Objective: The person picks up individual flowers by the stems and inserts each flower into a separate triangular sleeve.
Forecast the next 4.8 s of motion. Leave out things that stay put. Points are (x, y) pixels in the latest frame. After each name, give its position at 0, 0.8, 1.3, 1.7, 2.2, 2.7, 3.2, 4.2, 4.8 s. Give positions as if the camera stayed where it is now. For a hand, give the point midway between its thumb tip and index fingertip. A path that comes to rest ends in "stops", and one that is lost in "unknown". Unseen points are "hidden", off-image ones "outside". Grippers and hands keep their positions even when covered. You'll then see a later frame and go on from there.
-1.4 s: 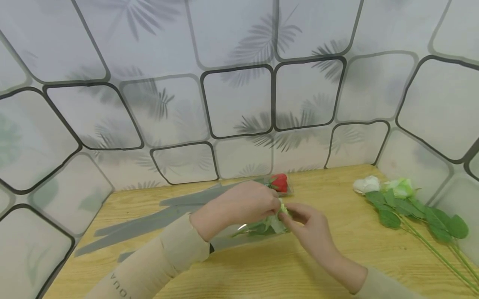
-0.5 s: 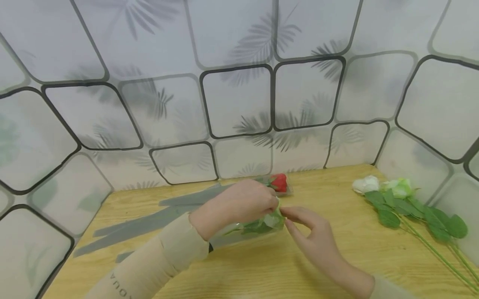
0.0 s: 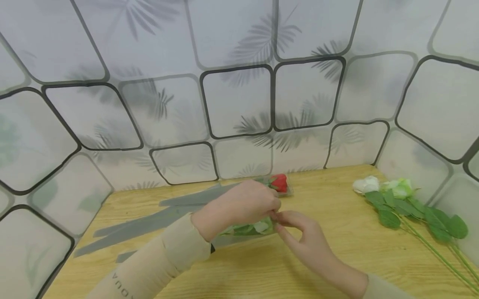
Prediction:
pale green rose: (259, 226) (258, 227) (260, 223) (262, 217) (264, 212) (267, 212) (269, 204) (276, 201) (282, 200)
gray and clear triangular sleeve: (228, 238) (229, 237) (229, 235) (228, 234) (230, 225) (231, 221) (234, 214) (239, 203) (244, 203)
left hand: (270, 216) (272, 217) (274, 209) (256, 212) (229, 225) (225, 228) (226, 222) (233, 208) (237, 203)
right hand: (272, 221) (270, 222) (274, 216) (278, 213) (283, 208) (287, 206) (295, 196) (298, 197) (304, 195)

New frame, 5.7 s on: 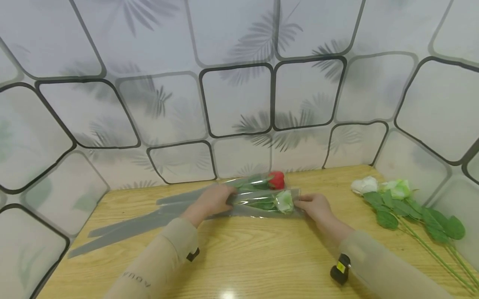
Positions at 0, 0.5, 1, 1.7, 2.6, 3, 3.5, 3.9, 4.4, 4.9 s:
gray and clear triangular sleeve: (241, 204) (241, 200) (242, 201) (241, 200) (249, 192) stops
gray and clear triangular sleeve: (150, 218) (150, 218) (150, 218) (150, 218) (150, 218) (150, 218) (183, 205) (182, 210) (181, 211) (177, 211)
left hand: (234, 201) (233, 199) (232, 199) (231, 200) (204, 194) (186, 198) (166, 210) (159, 220) (161, 226) (159, 230)
right hand: (296, 201) (294, 197) (294, 197) (294, 197) (297, 181) (279, 182) (241, 194) (218, 201) (196, 213) (190, 220)

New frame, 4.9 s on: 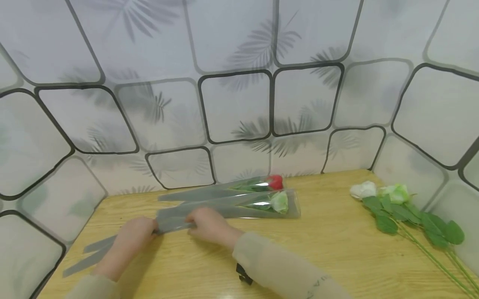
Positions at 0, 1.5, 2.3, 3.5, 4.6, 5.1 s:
gray and clear triangular sleeve: (172, 220) (167, 217) (177, 211) (197, 205) (221, 232) (230, 238)
left hand: (156, 236) (143, 218) (145, 208) (165, 201) (196, 231) (201, 234)
right hand: (188, 226) (195, 216) (211, 212) (243, 194) (277, 221) (293, 222)

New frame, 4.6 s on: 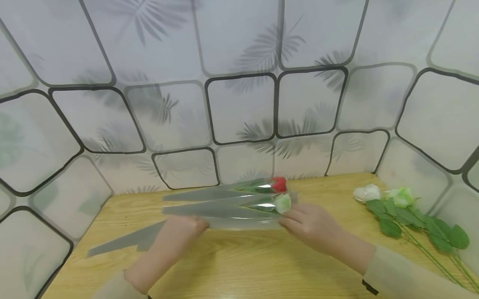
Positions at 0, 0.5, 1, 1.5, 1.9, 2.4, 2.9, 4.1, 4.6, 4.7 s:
gray and clear triangular sleeve: (228, 223) (236, 232) (238, 231) (238, 232) (238, 236) (211, 235) (215, 234) stops
left hand: (200, 230) (205, 233) (206, 235) (207, 238) (224, 242) (266, 234) (277, 235) (273, 233) (271, 230) (270, 228)
right hand: (280, 221) (296, 222) (299, 224) (295, 227) (294, 233) (286, 237) (281, 237) (272, 232) (275, 230) (277, 231)

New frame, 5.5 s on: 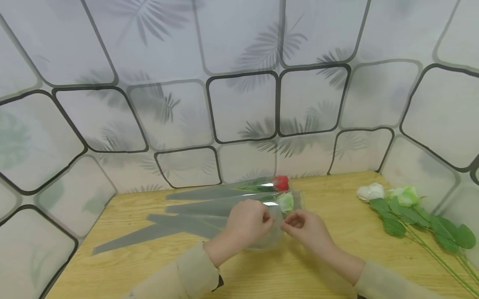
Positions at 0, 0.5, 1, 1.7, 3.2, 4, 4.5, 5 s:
gray and clear triangular sleeve: (217, 227) (215, 227) (210, 228) (243, 249) (240, 253) stops
left hand: (270, 222) (269, 220) (266, 227) (271, 234) unknown
right hand: (282, 225) (279, 228) (280, 232) (282, 232) (287, 238) (289, 239) (289, 240) (323, 225)

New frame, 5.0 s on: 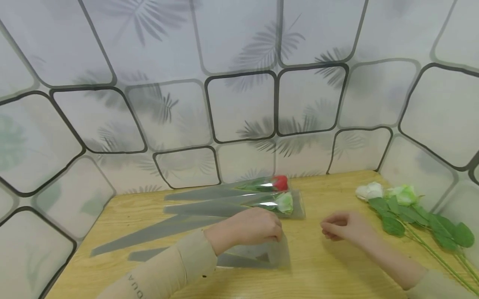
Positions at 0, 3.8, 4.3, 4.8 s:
white rose: (392, 216) hidden hidden (347, 188)

